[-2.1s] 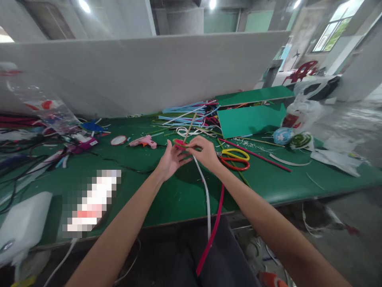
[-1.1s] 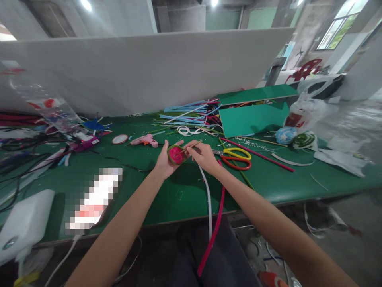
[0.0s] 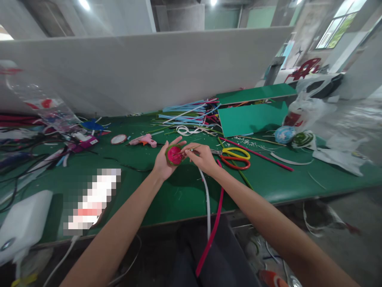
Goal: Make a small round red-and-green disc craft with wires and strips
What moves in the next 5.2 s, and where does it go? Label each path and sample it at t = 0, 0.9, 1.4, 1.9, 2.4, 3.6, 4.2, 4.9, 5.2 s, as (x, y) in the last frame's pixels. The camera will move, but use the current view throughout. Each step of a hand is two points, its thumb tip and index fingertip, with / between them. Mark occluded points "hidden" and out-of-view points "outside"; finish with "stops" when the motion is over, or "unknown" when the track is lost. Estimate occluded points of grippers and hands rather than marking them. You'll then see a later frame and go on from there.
red-and-green pipe-cleaner disc on a wooden stick: (174, 155) (172, 153) (166, 141) (168, 134) (177, 137) (193, 149) (196, 149) (192, 151) (196, 149)
left hand: (169, 141)/(181, 137) (166, 140)/(179, 137) (178, 143)/(182, 139) (171, 140)/(173, 145) (177, 144)/(179, 148) (194, 155)/(192, 161) (193, 153)/(194, 161) (195, 155)/(193, 163) (194, 153)/(193, 160)
right hand: (186, 150)/(181, 154) (188, 146)/(183, 149) (186, 146)/(181, 140) (198, 137)/(195, 141) (199, 137)/(196, 140) (190, 141)/(181, 143) (199, 131)/(188, 137) (189, 143)/(181, 146) (193, 136)/(186, 138)

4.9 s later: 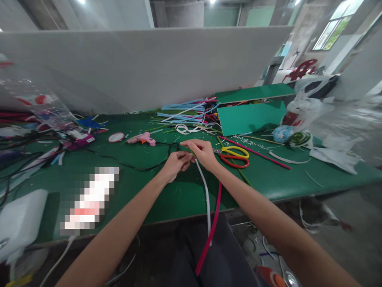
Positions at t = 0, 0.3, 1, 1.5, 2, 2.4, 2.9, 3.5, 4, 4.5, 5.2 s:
red-and-green pipe-cleaner disc on a wooden stick: (192, 149) (196, 147) (196, 143) (191, 144) (193, 144) (194, 149) (196, 152) (191, 152) (197, 150) (191, 151) (171, 133)
left hand: (195, 154)/(193, 162) (194, 151)/(192, 158) (191, 151)/(189, 156) (190, 150)/(188, 156) (191, 151)/(189, 156) (192, 152)/(190, 158) (193, 155)/(191, 158) (193, 157)/(191, 160) (192, 154)/(190, 158) (193, 156)/(190, 160) (179, 143)/(176, 141)
right hand: (189, 141)/(181, 144) (193, 134)/(186, 136) (187, 141)/(182, 134) (185, 143)/(179, 139) (187, 140)/(180, 137) (191, 133)/(182, 139) (195, 130)/(185, 136) (186, 142)/(181, 150) (193, 134)/(184, 139) (189, 140)/(182, 146) (184, 149)/(182, 151)

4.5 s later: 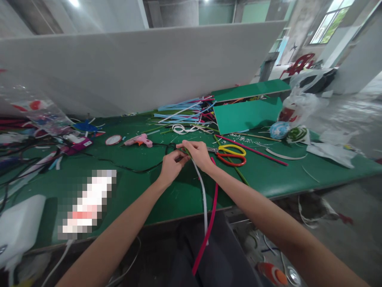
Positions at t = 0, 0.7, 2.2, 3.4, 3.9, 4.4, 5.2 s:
red-and-green pipe-cleaner disc on a wooden stick: (187, 151) (166, 134) (159, 148) (164, 143) (164, 143) (165, 142) (166, 146)
left hand: (189, 157)/(186, 161) (174, 144)/(171, 142) (160, 139)/(164, 139) (173, 149)/(169, 134) (173, 150)/(169, 133) (173, 144)/(168, 129) (172, 144)/(169, 137)
right hand: (183, 141)/(177, 147) (180, 149)/(177, 152) (181, 152)/(180, 157) unknown

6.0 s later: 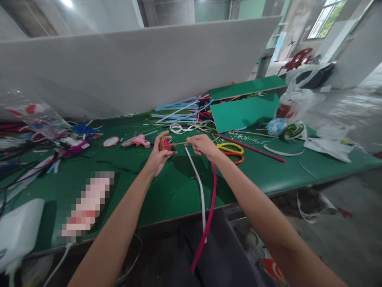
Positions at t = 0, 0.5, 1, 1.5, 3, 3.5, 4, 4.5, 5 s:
red-and-green pipe-cleaner disc on a wooden stick: (165, 144) (167, 135) (166, 124) (186, 130) (197, 137) (192, 138) (195, 142) stops
left hand: (173, 151)/(169, 132) (125, 170)/(112, 161) (181, 136)/(185, 133) (186, 144)/(191, 147) (190, 147)/(195, 153) (191, 148)/(194, 155) (190, 152)/(192, 159) stops
right hand: (188, 138)/(186, 146) (191, 132)/(190, 139) (185, 136)/(187, 143) (199, 122)/(192, 121) (194, 124)/(188, 128) (188, 129)/(183, 137) (187, 132)/(183, 139) (188, 131)/(183, 139) (187, 135)/(182, 138)

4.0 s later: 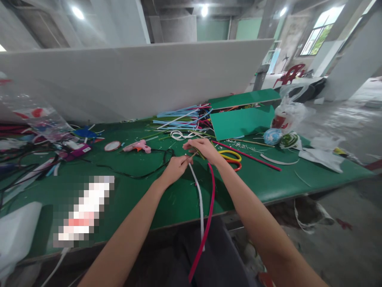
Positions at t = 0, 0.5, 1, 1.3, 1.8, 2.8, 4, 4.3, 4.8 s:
red-and-green pipe-cleaner disc on a wooden stick: (196, 149) (195, 149) (195, 150) (199, 148) (188, 148) stops
left hand: (191, 159)/(192, 166) (190, 158)/(192, 166) (189, 160)/(192, 166) (190, 158)/(193, 163) (187, 155)/(189, 154) (179, 147)/(180, 148) (181, 151)/(180, 149) (182, 148)/(182, 144) (181, 147)/(182, 147)
right hand: (188, 140)/(185, 146) (189, 139)/(184, 146) (189, 142)/(184, 145) (196, 134)/(189, 138) (191, 138)/(190, 142) (191, 141)/(192, 144) stops

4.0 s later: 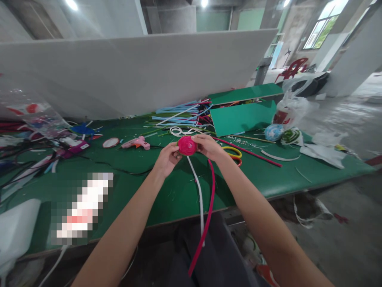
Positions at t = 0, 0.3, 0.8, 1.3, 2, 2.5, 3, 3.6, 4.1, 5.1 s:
left hand: (181, 148)/(179, 145) (181, 145)/(181, 141) (180, 143)/(181, 143) (174, 140)/(174, 141) (177, 142)/(178, 142) stops

